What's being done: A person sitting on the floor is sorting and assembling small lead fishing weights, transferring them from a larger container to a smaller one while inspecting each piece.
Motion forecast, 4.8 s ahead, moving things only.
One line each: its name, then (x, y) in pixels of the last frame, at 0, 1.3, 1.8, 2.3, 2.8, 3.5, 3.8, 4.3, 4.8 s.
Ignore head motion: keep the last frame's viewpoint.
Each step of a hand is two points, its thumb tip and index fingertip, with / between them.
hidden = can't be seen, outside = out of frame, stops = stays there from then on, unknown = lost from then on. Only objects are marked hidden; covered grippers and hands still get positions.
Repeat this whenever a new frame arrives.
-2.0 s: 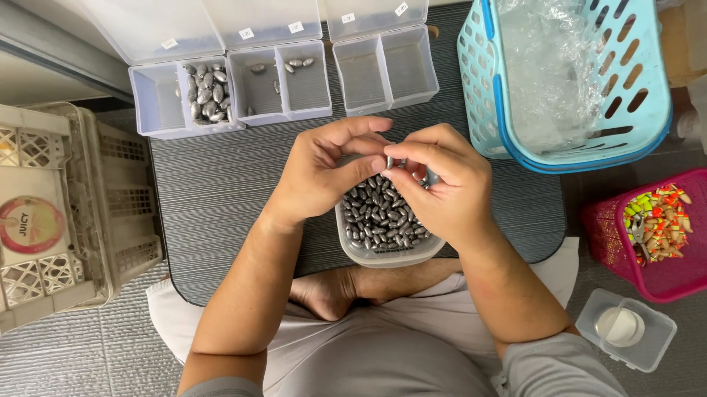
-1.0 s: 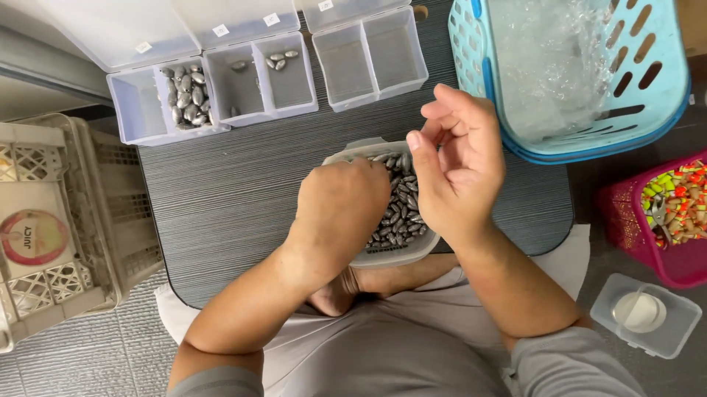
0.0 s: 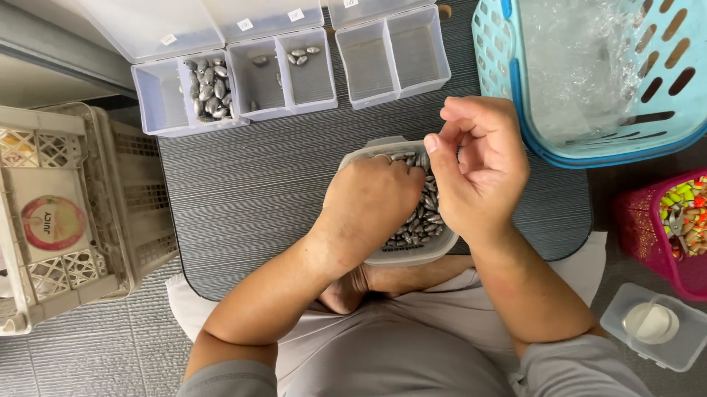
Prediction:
left hand: (401, 181)/(399, 187) (377, 170)/(382, 126) (377, 172)/(385, 132) (389, 177)/(389, 133) (334, 107)/(316, 73) (365, 132)/(369, 117) (367, 136)/(372, 126) (386, 160)/(391, 157) (386, 150)/(386, 155)
right hand: (429, 141)/(451, 106) (397, 178)/(395, 161) (402, 173)/(403, 155) (389, 171)/(388, 164) (392, 167)/(396, 135) (379, 196)/(388, 198) (378, 200)/(386, 200) (395, 157)/(400, 142) (398, 159)/(391, 143)

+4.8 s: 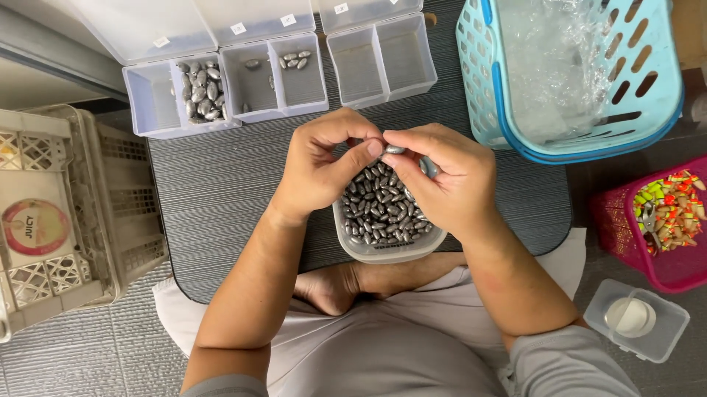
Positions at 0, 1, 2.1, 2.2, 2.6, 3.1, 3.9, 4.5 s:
left hand: (380, 143)/(380, 148) (386, 152)/(386, 152) (271, 79)/(267, 72) (244, 79)/(241, 76) (325, 101)/(320, 87) (349, 115)/(348, 106) (354, 116)/(356, 106) (354, 113)/(358, 109)
right hand: (391, 151)/(385, 135) (390, 155)/(399, 140) (391, 162)/(407, 132) (392, 161)/(406, 133) (372, 188)/(371, 191) (368, 191)/(381, 194) (371, 190)/(378, 196) (370, 201)/(378, 193)

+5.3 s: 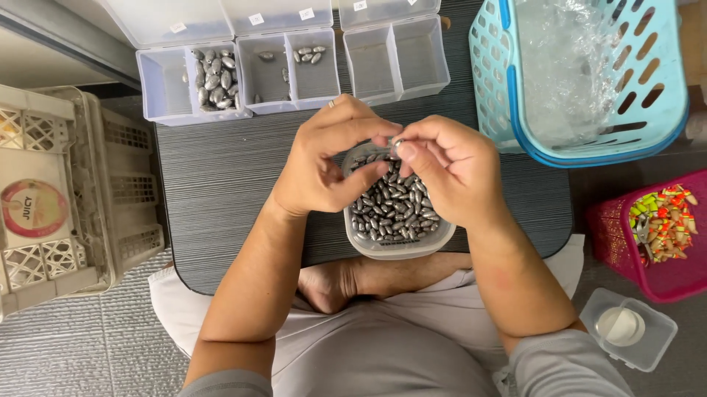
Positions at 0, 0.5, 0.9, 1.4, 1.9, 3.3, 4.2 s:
oval silver lead weight: (398, 144) (400, 152) (399, 147) (282, 54) (284, 93) stops
left hand: (394, 163)/(398, 134) (405, 160)/(402, 139) (405, 157)/(401, 136) (291, 68)/(276, 48) (299, 79)/(296, 49) (359, 110)/(367, 94) (393, 175)/(398, 155)
right hand: (401, 147)/(395, 146) (410, 147)/(409, 134) (414, 150)/(409, 141) (413, 151)/(411, 141) (409, 154)/(403, 143) (374, 197)/(387, 197) (400, 164)/(405, 157)

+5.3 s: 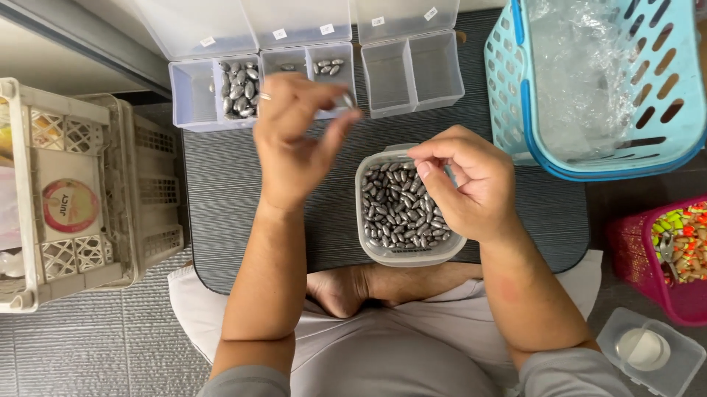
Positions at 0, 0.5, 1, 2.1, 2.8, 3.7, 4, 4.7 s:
oval silver lead weight: (346, 100) hidden hidden (304, 91) stops
left hand: (362, 111)/(348, 93) (303, 89)/(293, 58) (365, 119)/(368, 106) (411, 173)/(408, 150) (406, 158)/(397, 140) (339, 98)/(339, 77) (350, 103)/(354, 85) (397, 169)/(390, 169)
right hand: (421, 167)/(415, 157) (420, 174)/(408, 164) (382, 213)/(395, 210) (413, 168)/(411, 161) (425, 159)/(412, 154) (384, 206)/(375, 195) (389, 205)/(392, 209) (398, 172)/(395, 167)

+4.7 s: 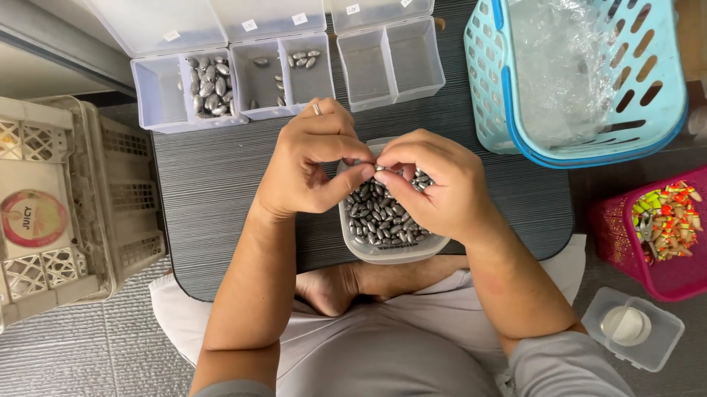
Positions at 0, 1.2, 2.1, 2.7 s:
oval silver lead weight: (379, 168) (374, 147) (313, 76) (313, 76)
left hand: (379, 167)/(371, 167) (374, 151)/(371, 152) (329, 96)/(328, 91) (344, 107)/(342, 105)
right hand: (380, 169)/(376, 164) (379, 163)/(386, 131) (371, 188)/(363, 172) (371, 182)/(375, 180)

